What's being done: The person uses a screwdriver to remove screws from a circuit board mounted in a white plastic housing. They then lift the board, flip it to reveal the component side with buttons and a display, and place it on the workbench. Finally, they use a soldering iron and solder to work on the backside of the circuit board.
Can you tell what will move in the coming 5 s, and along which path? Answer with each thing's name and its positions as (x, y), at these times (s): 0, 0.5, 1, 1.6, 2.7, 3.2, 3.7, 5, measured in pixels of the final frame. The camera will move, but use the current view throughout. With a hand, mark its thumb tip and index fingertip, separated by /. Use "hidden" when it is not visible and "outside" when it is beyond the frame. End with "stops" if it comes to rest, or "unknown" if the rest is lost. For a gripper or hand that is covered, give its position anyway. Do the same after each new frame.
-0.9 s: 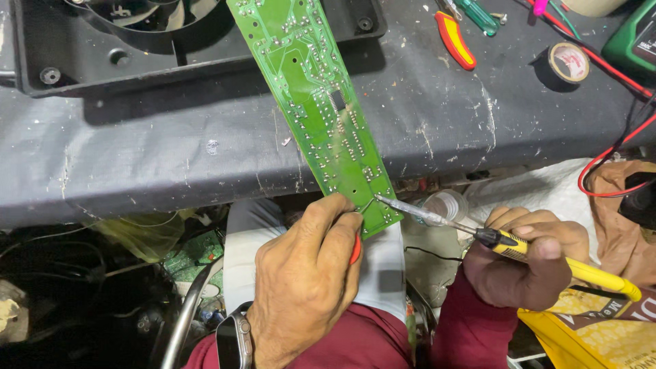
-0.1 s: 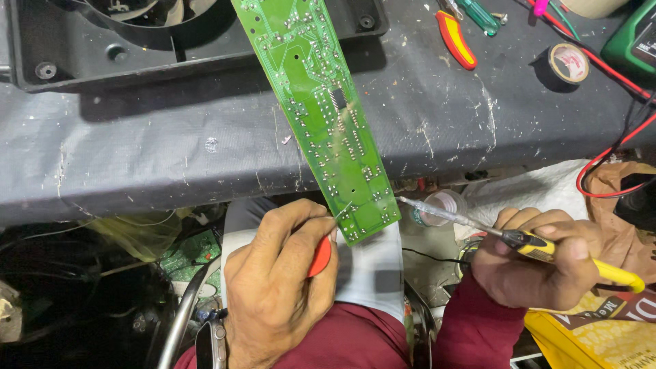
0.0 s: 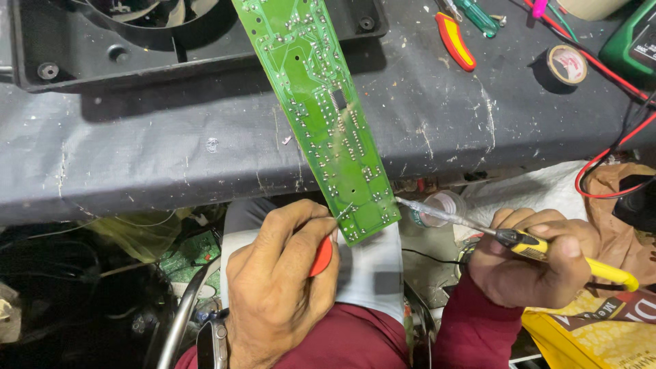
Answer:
green and orange circuit board: (314, 103) (314, 103) (314, 103) (314, 103) (314, 103) (314, 103) (314, 103) (273, 141)
yellow soldering iron: (528, 245) (508, 241) (516, 244) outside outside (649, 197) stops
red spool of solder wire: (321, 256) (323, 257) (323, 257) (313, 270) (458, 82) (455, 86) (455, 86) (463, 116)
left hand: (331, 243)/(327, 218) (335, 244)/(332, 220) (333, 242)/(328, 222) (317, 226)/(295, 206) (367, 83)/(385, 57) unknown
right hand: (576, 247)/(541, 238) (552, 239)/(521, 238) (569, 248)/(537, 245) outside outside/(655, 215) (587, 222)/(559, 189) (534, 251)/(540, 245) (436, 132)/(508, 55)

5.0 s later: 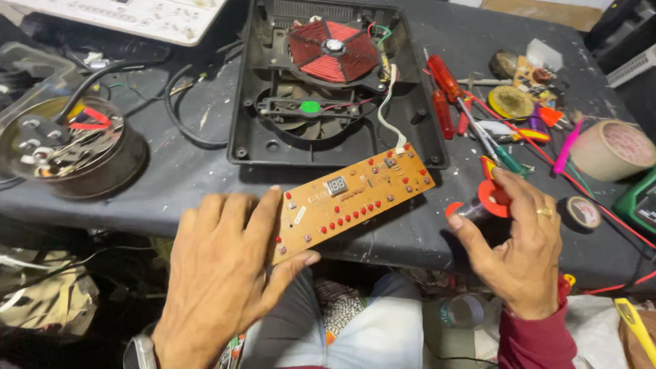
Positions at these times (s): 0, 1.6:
right hand: (459, 215)/(507, 175) (331, 192)/(334, 160)

